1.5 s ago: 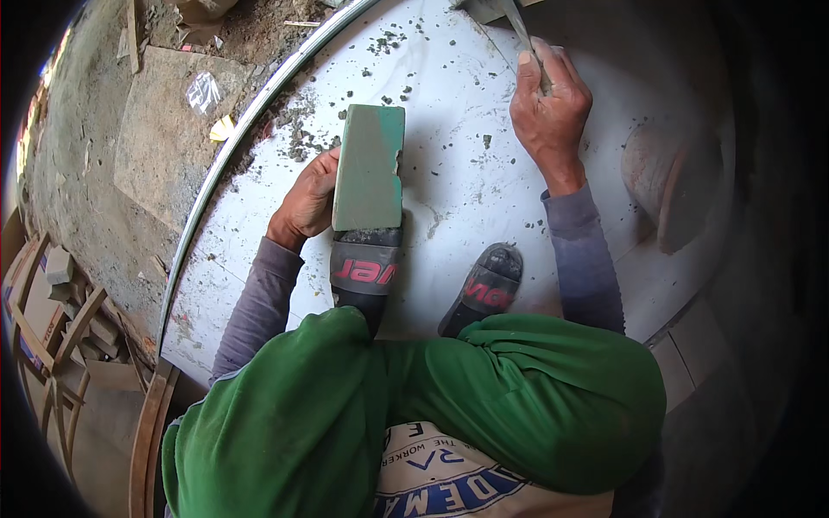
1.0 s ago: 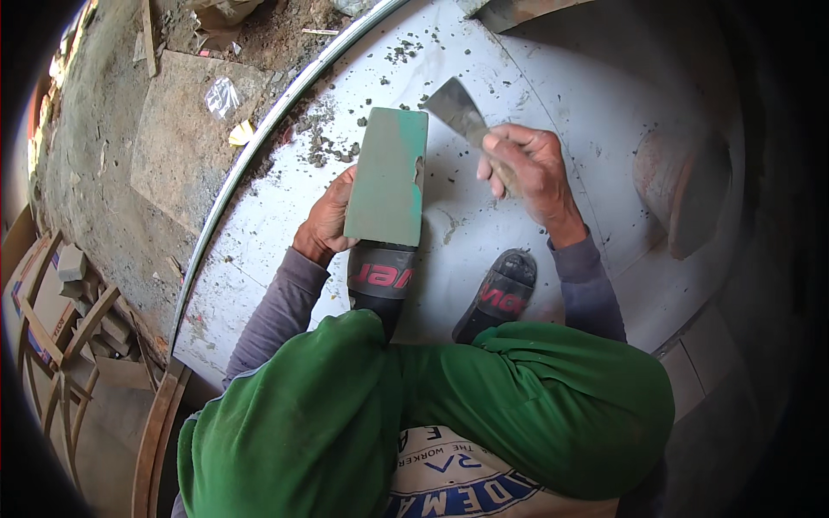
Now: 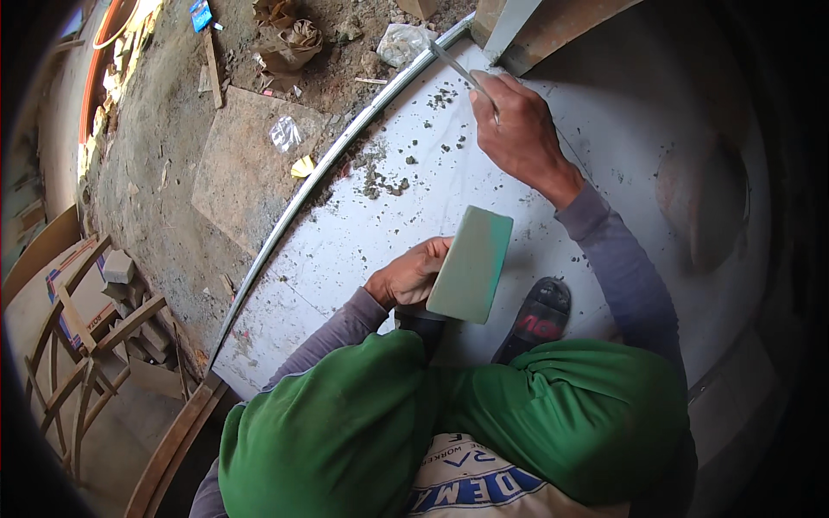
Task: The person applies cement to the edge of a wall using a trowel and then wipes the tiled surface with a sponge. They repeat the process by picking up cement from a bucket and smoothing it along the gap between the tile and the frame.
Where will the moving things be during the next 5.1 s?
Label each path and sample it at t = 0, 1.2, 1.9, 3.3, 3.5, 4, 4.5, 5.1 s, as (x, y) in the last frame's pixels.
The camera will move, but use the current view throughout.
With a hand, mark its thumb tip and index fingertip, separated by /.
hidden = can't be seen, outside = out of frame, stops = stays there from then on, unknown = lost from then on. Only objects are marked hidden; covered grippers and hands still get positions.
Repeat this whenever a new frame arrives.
green rectangular sponge float: (470, 264) (477, 290) (476, 291) (459, 205) (474, 208) (490, 243) (500, 246) (502, 251)
wooden-handled putty knife trowel: (464, 75) (522, 108) (475, 104) (491, 178) (507, 175) (499, 218) (509, 223) (513, 222)
left hand: (460, 262)/(482, 256) (457, 285)/(481, 285) (457, 287)/(480, 283) (457, 196)/(462, 194) (453, 161)/(449, 149) (508, 54)/(480, 28) (500, 37)/(476, 26) outside
right hand: (475, 95)/(477, 86) (529, 133)/(527, 126) (478, 101)/(465, 104) (464, 201)/(466, 174) (486, 203)/(485, 174) (478, 253)/(480, 223) (487, 257)/(486, 227) (490, 256)/(491, 227)

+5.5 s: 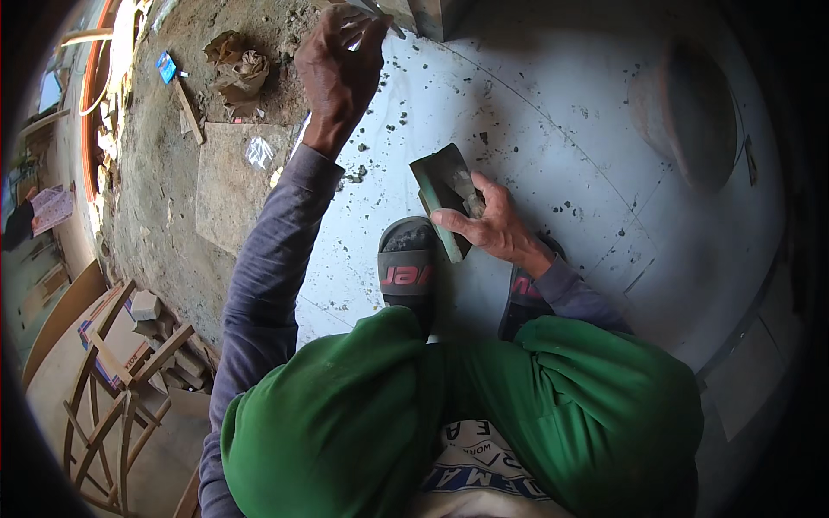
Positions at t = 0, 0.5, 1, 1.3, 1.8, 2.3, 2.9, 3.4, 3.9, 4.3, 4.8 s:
green rectangular sponge float: (439, 208) (441, 206) (442, 207) (465, 188) hidden hidden (482, 180) stops
wooden-handled putty knife trowel: (462, 181) (464, 179) (467, 178) (485, 163) (430, 106) (388, 116) (404, 86) (377, 98) (341, 100) (325, 115) (341, 65)
long narrow tile strip: (376, 13) (388, 12) (298, 9) (238, 17) (275, 125) (266, 187) (293, 171) (254, 178) (264, 170) (279, 172) (267, 181)
left hand: (391, 23)/(366, 18) (399, 14)/(379, 13) (377, 1)/outside (319, 30)/(311, 36) (298, 119)/(298, 112) (323, 152)/(307, 146) (317, 154)/(324, 154) (253, 175)/(267, 168) (259, 171)/(277, 169) (282, 166)/(306, 169) (269, 177)/(287, 177)
right hand: (441, 217)/(444, 192) (443, 216)/(446, 189) (444, 216)/(449, 191) (463, 202)/(479, 171) (458, 145)/(464, 144) (411, 143)/(425, 146) (427, 116)/(432, 117) (392, 111)/(410, 120) (361, 122)/(370, 118) (351, 127)/(359, 126) (353, 90)/(370, 93)

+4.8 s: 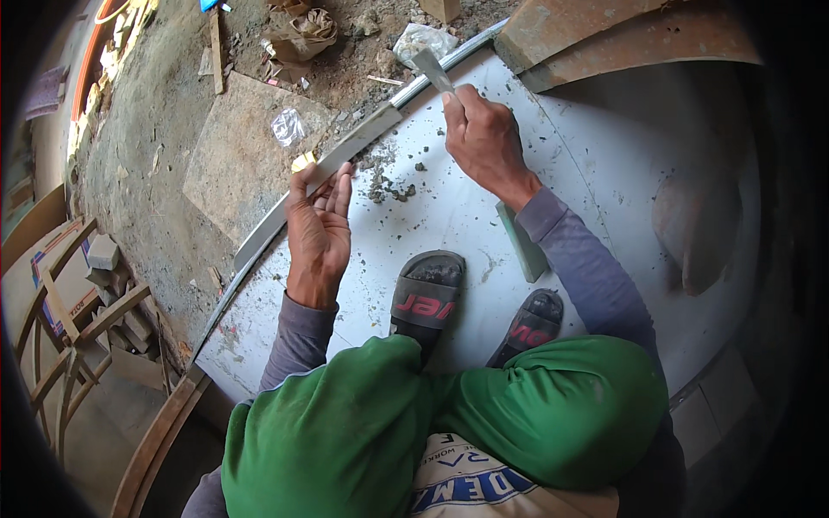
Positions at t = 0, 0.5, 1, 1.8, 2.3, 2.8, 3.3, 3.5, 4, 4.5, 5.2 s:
wooden-handled putty knife trowel: (437, 74) (487, 174) (616, 275) hidden hidden (778, 187) hidden hidden hidden hidden hidden
long narrow tile strip: (315, 175) (290, 156) (475, 150) (747, 209) (707, 123) (657, 108) (648, 88) (646, 83) (640, 75) stops
left hand: (309, 166)/(324, 170) (322, 143)/(318, 135) (531, 249)/(532, 223) (534, 210)/(510, 203) (550, 148)/(555, 158) (535, 97)/(548, 109) (544, 94)/(555, 99) (547, 90)/(559, 95) stops
right hand: (440, 107)/(455, 117) (486, 195)/(483, 208) (578, 264)/(604, 237) (787, 231)/(788, 224) (743, 147)/(750, 138) (689, 126)/(694, 116) (737, 112)/(754, 94) (736, 103)/(752, 85) (722, 84)/(739, 66) (716, 65)/(738, 55) (729, 95)/(743, 80)

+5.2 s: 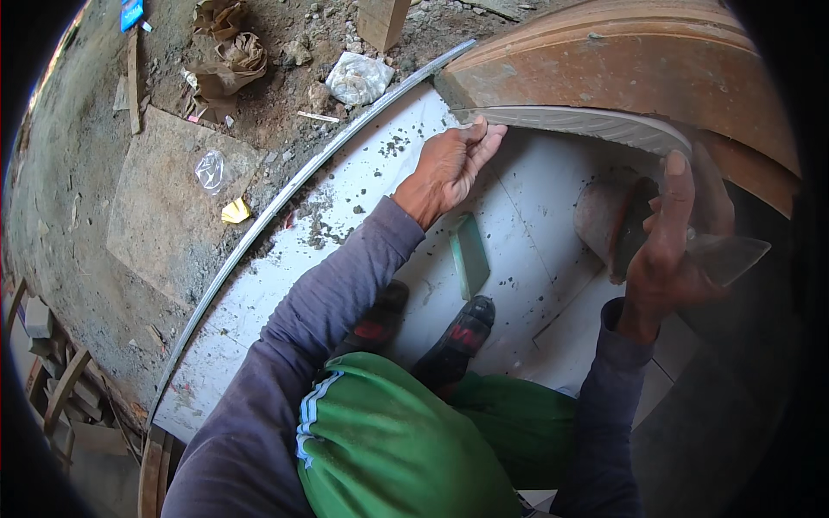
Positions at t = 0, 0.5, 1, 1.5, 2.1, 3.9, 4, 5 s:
wooden-handled putty knife trowel: (719, 256) (688, 254) (652, 227) (625, 192) (551, 212) (519, 233) (520, 235) (388, 190)
long narrow tile strip: (580, 122) (581, 122) (592, 123) (583, 193) hidden (577, 91) (579, 93) hidden
left hand: (482, 121)/(488, 126) (480, 122)/(485, 126) (476, 134)/(466, 120) (500, 120)/(484, 104) (511, 113)/(508, 89) (499, 109)/(485, 114) (499, 110)/(485, 115) (521, 108)/(484, 108)
right hand: (672, 165)/(689, 153) (673, 158)/(687, 141) (661, 149)/(677, 135) (640, 157)/(692, 154) (582, 200)/(590, 188) (534, 255)/(536, 244) (534, 254)/(536, 243) (403, 186)/(405, 179)

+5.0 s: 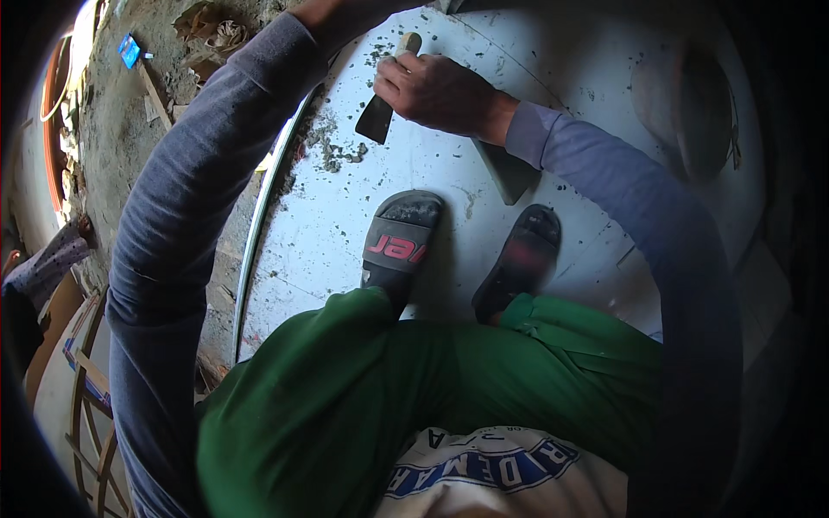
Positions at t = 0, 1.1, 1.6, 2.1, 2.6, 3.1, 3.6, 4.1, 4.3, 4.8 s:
wooden-handled putty knife trowel: (386, 98) (401, 83) (397, 60) (565, 146) (535, 152) (534, 182) (623, 110) (718, 136) (707, 112) (696, 102)
left hand: outside outside outside outside outside outside/(423, 0) (441, 83)/(445, 85) (485, 99)/(488, 104) (512, 99)/(513, 96) (492, 85)/(491, 84)
right hand: (403, 90)/(401, 82) (423, 62)/(410, 58) (438, 53)/(422, 44) (584, 162)/(588, 153) (555, 163)/(557, 157) (562, 187)/(567, 182) (636, 134)/(649, 125) (724, 153)/(726, 142) (720, 140)/(721, 123) (685, 105)/(682, 92)

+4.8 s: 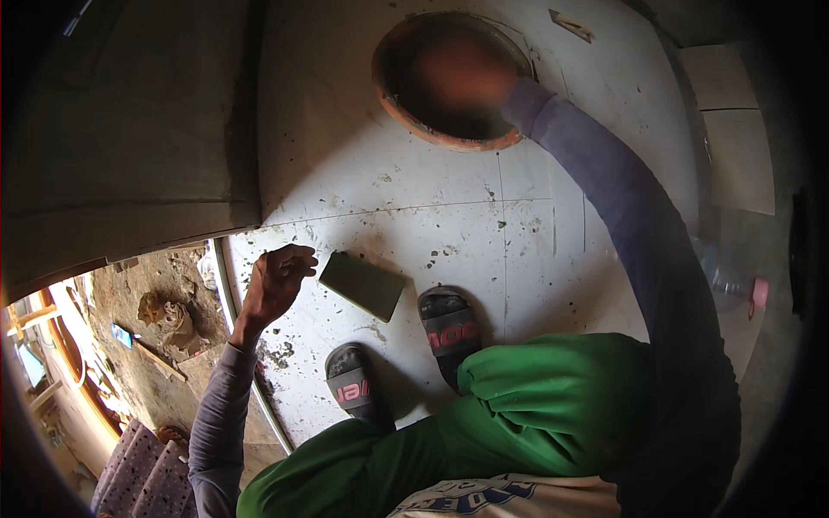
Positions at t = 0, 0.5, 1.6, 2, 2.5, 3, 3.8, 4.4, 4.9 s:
wooden-handled putty knife trowel: (456, 71) (437, 80) (455, 74) (357, 173) (268, 253) (241, 239) (242, 264) (243, 239) (227, 247)
left hand: (306, 261)/(311, 254) (293, 257)/(300, 251) (281, 271)/(287, 263) (243, 291)/(250, 288) (175, 311)/(182, 298) (222, 412)/(228, 409) (235, 404)/(236, 410) stops
right hand: (452, 87)/(442, 77) (469, 83)/(458, 70) (484, 86)/(474, 66) (376, 184)/(365, 157) (282, 267)/(283, 247) (253, 241)/(273, 240) (247, 281)/(253, 261) (246, 258)/(258, 239) (230, 262)/(243, 249)

